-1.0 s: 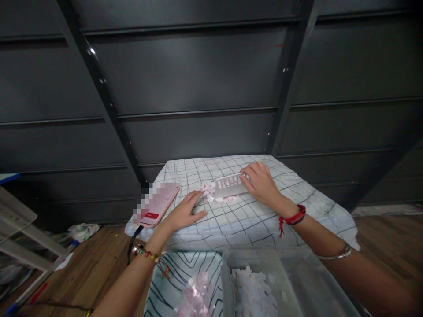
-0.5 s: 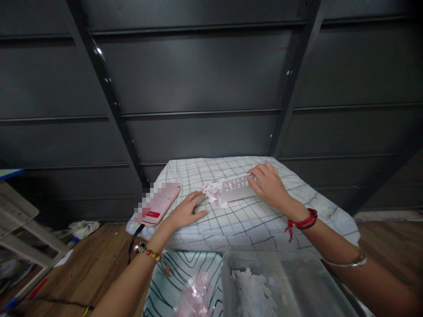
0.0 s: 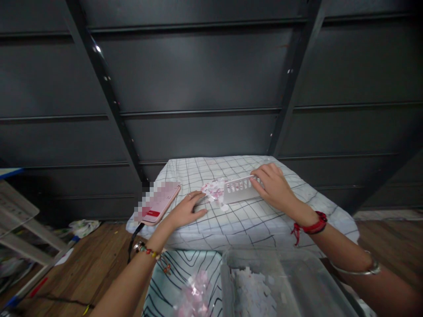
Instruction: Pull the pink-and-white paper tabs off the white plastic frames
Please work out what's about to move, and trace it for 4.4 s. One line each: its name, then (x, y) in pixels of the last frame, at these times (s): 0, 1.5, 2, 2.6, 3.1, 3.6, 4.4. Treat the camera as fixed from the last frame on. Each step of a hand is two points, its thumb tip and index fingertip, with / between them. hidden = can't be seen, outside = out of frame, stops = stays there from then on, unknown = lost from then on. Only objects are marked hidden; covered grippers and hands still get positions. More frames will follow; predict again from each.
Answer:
white slotted plastic panel: (244, 189) (263, 196) (265, 195) (266, 194) (261, 196) (262, 197) (255, 200)
right hand: (251, 180)/(250, 178) (272, 185)/(271, 184) (273, 184)/(273, 183) (276, 182)/(276, 182) (269, 185)/(269, 183) (272, 188)/(272, 187) (267, 190)/(265, 190)

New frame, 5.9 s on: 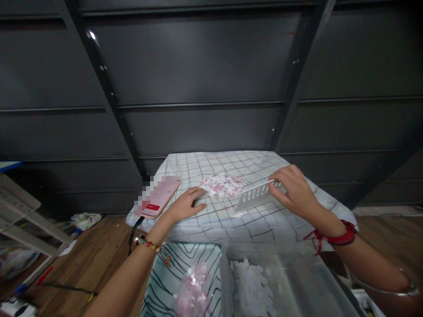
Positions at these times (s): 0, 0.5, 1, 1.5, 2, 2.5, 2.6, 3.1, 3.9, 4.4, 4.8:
white slotted plastic panel: (258, 196) (262, 200) (262, 198) (259, 201) (264, 200) (254, 190) (251, 187) (249, 187) (249, 189) stops
right hand: (268, 184)/(268, 185) (276, 191)/(276, 191) (277, 190)/(277, 189) (274, 192)/(273, 192) (280, 189)/(278, 189) (267, 183)/(265, 183) (264, 181)/(262, 181) (262, 183)/(260, 181) (260, 184)/(259, 183) (259, 184)/(259, 183) (262, 184)/(262, 184)

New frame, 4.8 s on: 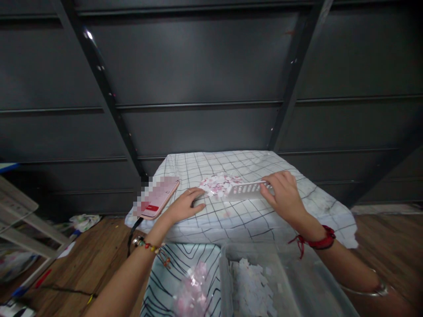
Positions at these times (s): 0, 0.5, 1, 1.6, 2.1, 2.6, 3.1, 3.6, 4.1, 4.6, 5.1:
white slotted plastic panel: (251, 190) (261, 199) (267, 206) (238, 185) (237, 189) (256, 189) (259, 190) (256, 196) (237, 210) (235, 214) (246, 185)
right hand: (262, 184)/(262, 184) (274, 185)/(274, 187) (280, 195)/(281, 197) (250, 179)/(249, 178) (250, 182)/(248, 182) (268, 183)/(268, 181) (270, 183)/(270, 183) (269, 194)/(269, 191) (250, 206)/(251, 204) (249, 212)/(250, 209) (258, 181)/(259, 178)

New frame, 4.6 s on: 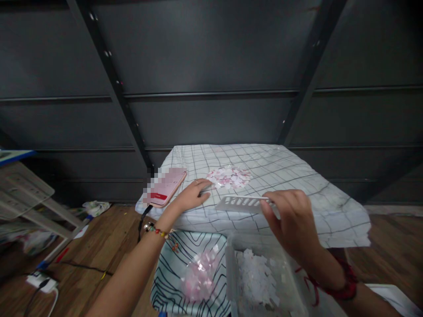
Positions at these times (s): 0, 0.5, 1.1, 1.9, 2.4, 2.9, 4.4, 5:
white slotted plastic panel: (245, 204) (257, 177) (261, 182) (259, 180) (259, 177) (263, 182) (269, 182) (269, 180)
left hand: (209, 194)/(213, 184) (209, 194)/(213, 184) (209, 194)/(213, 184) (209, 194)/(213, 184) (209, 194)/(213, 184) (209, 193)/(213, 184) (215, 202)/(219, 188) (214, 204)/(222, 195)
right hand: (261, 203)/(261, 199) (269, 173)/(270, 170) (274, 176)/(275, 175) (272, 173)/(273, 173) (273, 171)/(274, 170) (277, 175)/(279, 176) (282, 173)/(281, 174) (283, 172)/(283, 173)

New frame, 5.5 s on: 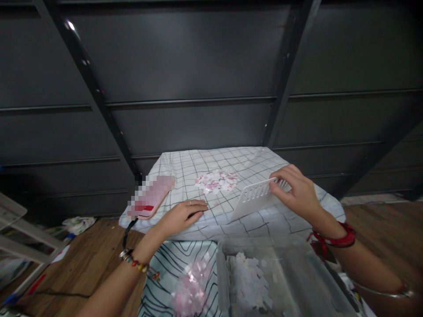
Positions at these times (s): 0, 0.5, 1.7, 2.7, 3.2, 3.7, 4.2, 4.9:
white slotted plastic panel: (258, 197) (224, 180) (226, 184) (229, 184) (231, 180) (219, 185) (225, 185) (220, 200)
left hand: (202, 213)/(210, 211) (194, 200)/(201, 198) (192, 199)/(198, 197) (191, 199)/(197, 197) (191, 199)/(198, 197) (190, 199)/(197, 196) (188, 198)/(196, 196) (182, 193)/(189, 190)
right hand: (270, 181)/(270, 183) (235, 173)/(234, 172) (237, 175)/(238, 176) (240, 176)/(241, 177) (242, 174)/(243, 174) (231, 176)/(230, 177) (238, 175)/(237, 176) (233, 196)/(234, 196)

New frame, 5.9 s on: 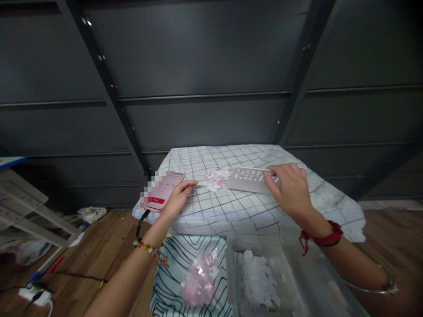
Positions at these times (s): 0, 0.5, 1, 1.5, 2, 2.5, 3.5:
white slotted plastic panel: (251, 180) (253, 177) (251, 181) (250, 180) (246, 181) (253, 184) (256, 187)
right hand: (265, 175)/(265, 173) (267, 173)/(267, 171) (263, 175)/(263, 175) (261, 174)/(261, 175) (259, 175)/(259, 177) (265, 177)/(266, 180) (269, 179)/(270, 181)

